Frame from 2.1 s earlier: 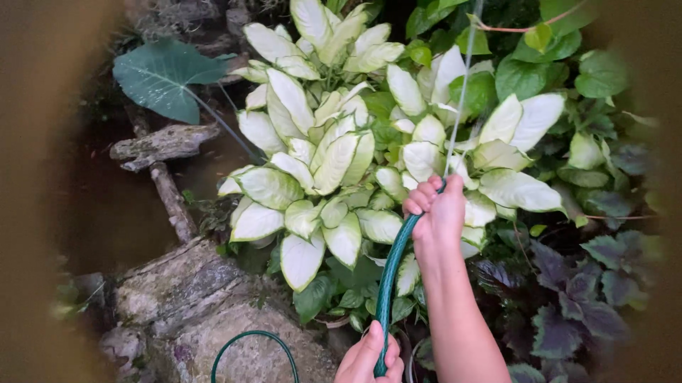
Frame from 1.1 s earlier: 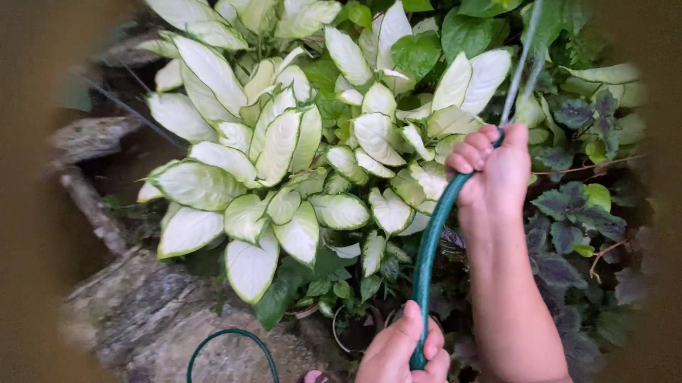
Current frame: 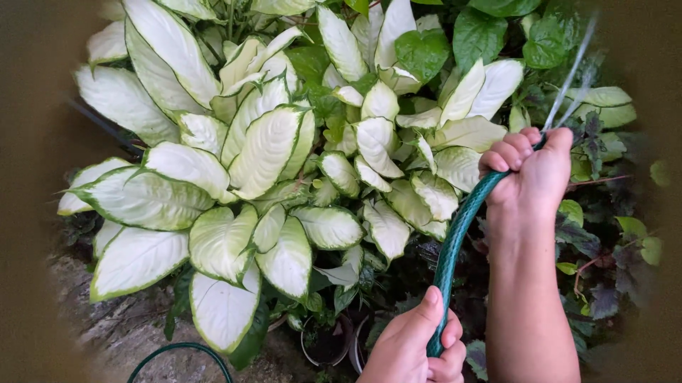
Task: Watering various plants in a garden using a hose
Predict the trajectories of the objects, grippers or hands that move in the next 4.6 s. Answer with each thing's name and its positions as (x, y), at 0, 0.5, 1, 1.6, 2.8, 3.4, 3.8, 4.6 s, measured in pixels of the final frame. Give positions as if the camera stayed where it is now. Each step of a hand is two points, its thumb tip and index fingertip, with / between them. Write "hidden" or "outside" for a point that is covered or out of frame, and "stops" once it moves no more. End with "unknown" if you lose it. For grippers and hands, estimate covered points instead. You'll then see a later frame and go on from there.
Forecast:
green garden hose: (454, 236) (481, 250) (502, 272) (510, 284) (452, 192) (438, 153) (425, 150) (406, 125)
left hand: (433, 283)/(446, 338) (457, 310)/(470, 373) (483, 340)/outside (496, 358)/outside (430, 224)/(451, 282) (409, 165)/(428, 219) (402, 164)/(418, 217) (385, 134)/(399, 180)
right hand: (541, 126)/(537, 140) (594, 118)/(587, 134) (618, 121)/(612, 142) (605, 140)/(600, 158) (536, 68)/(534, 83) (536, 35)/(529, 45) (535, 30)/(519, 43) (522, 5)/(495, 18)

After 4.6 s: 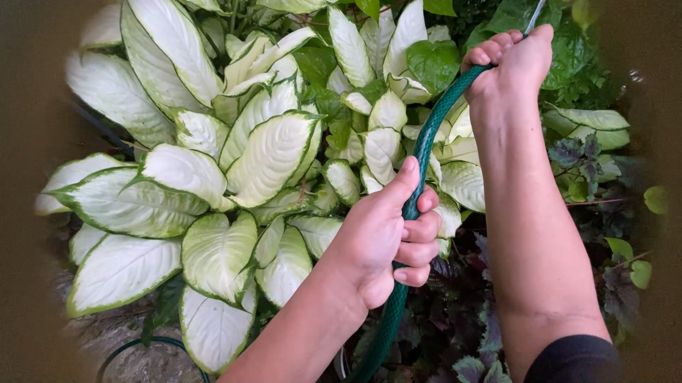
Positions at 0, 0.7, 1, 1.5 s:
green garden hose: (423, 144) (434, 193) (431, 277) outside
left hand: (410, 157)/(423, 209) (422, 223)/(439, 277) (422, 324)/(436, 382) outside
right hand: (546, 28)/(518, 39) (527, 81)/(512, 96) (507, 168)/(497, 184) (536, 293)/(533, 304)

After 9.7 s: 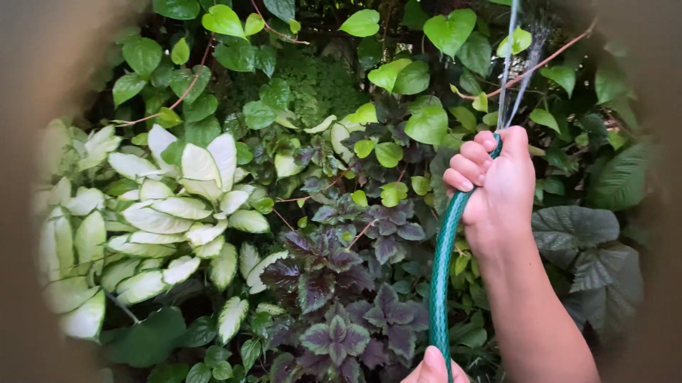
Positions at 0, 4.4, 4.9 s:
green garden hose: (440, 266) (376, 263) (421, 287)
left hand: (425, 329)/(449, 374) (371, 327)/(398, 376) unknown
right hand: (492, 129)/(493, 146) (415, 130)/(414, 147) (479, 176)/(477, 188)

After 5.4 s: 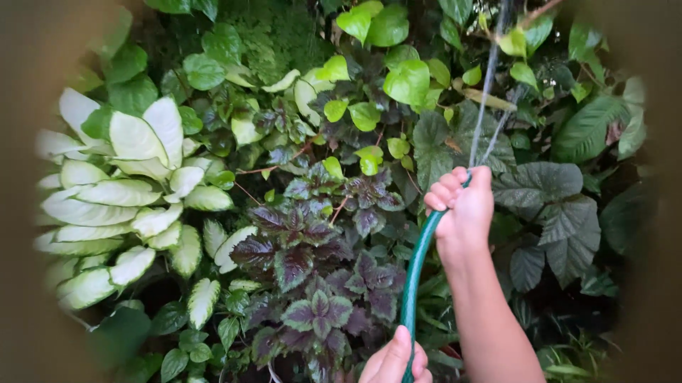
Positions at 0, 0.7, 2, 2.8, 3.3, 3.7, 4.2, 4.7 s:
green garden hose: (413, 277) (403, 298) (437, 309) (401, 318) (387, 335) (361, 350) (360, 358) (373, 359)
left hand: (399, 328)/(419, 375) (392, 345)/outside (425, 356)/outside (392, 359)/outside (377, 371)/outside outside outside outside
right hand: (468, 168)/(465, 180) (443, 206)/(441, 215) (480, 219)/(480, 228) (436, 236)/(434, 244) (424, 254)/(419, 261) (394, 263)/(390, 272) (393, 273)/(388, 283) (403, 284)/(398, 293)

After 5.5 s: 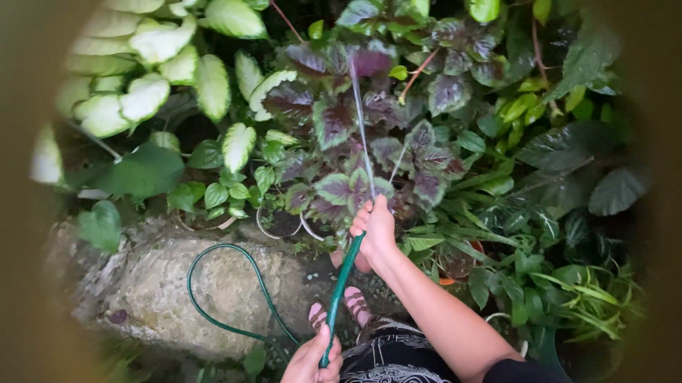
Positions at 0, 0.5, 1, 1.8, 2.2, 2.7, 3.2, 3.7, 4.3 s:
green garden hose: (340, 285) (306, 312) (300, 282) (327, 272) (282, 311) (270, 341) (277, 342) (306, 341) (354, 335)
left hand: (326, 324)/(333, 357) (300, 348)/(311, 378) (292, 310)/(308, 339) (310, 298)/(324, 330) (270, 346)/(286, 374) (252, 372)/outside (260, 369)/outside (289, 367)/outside (337, 355)/outside
right hand: (377, 197)/(369, 210) (326, 212)/(321, 226) (325, 181)/(319, 196) (364, 169)/(353, 184) (298, 223)/(292, 237) (281, 257)/(278, 272) (291, 262)/(287, 272) (333, 252)/(326, 264) (402, 265)/(394, 276)

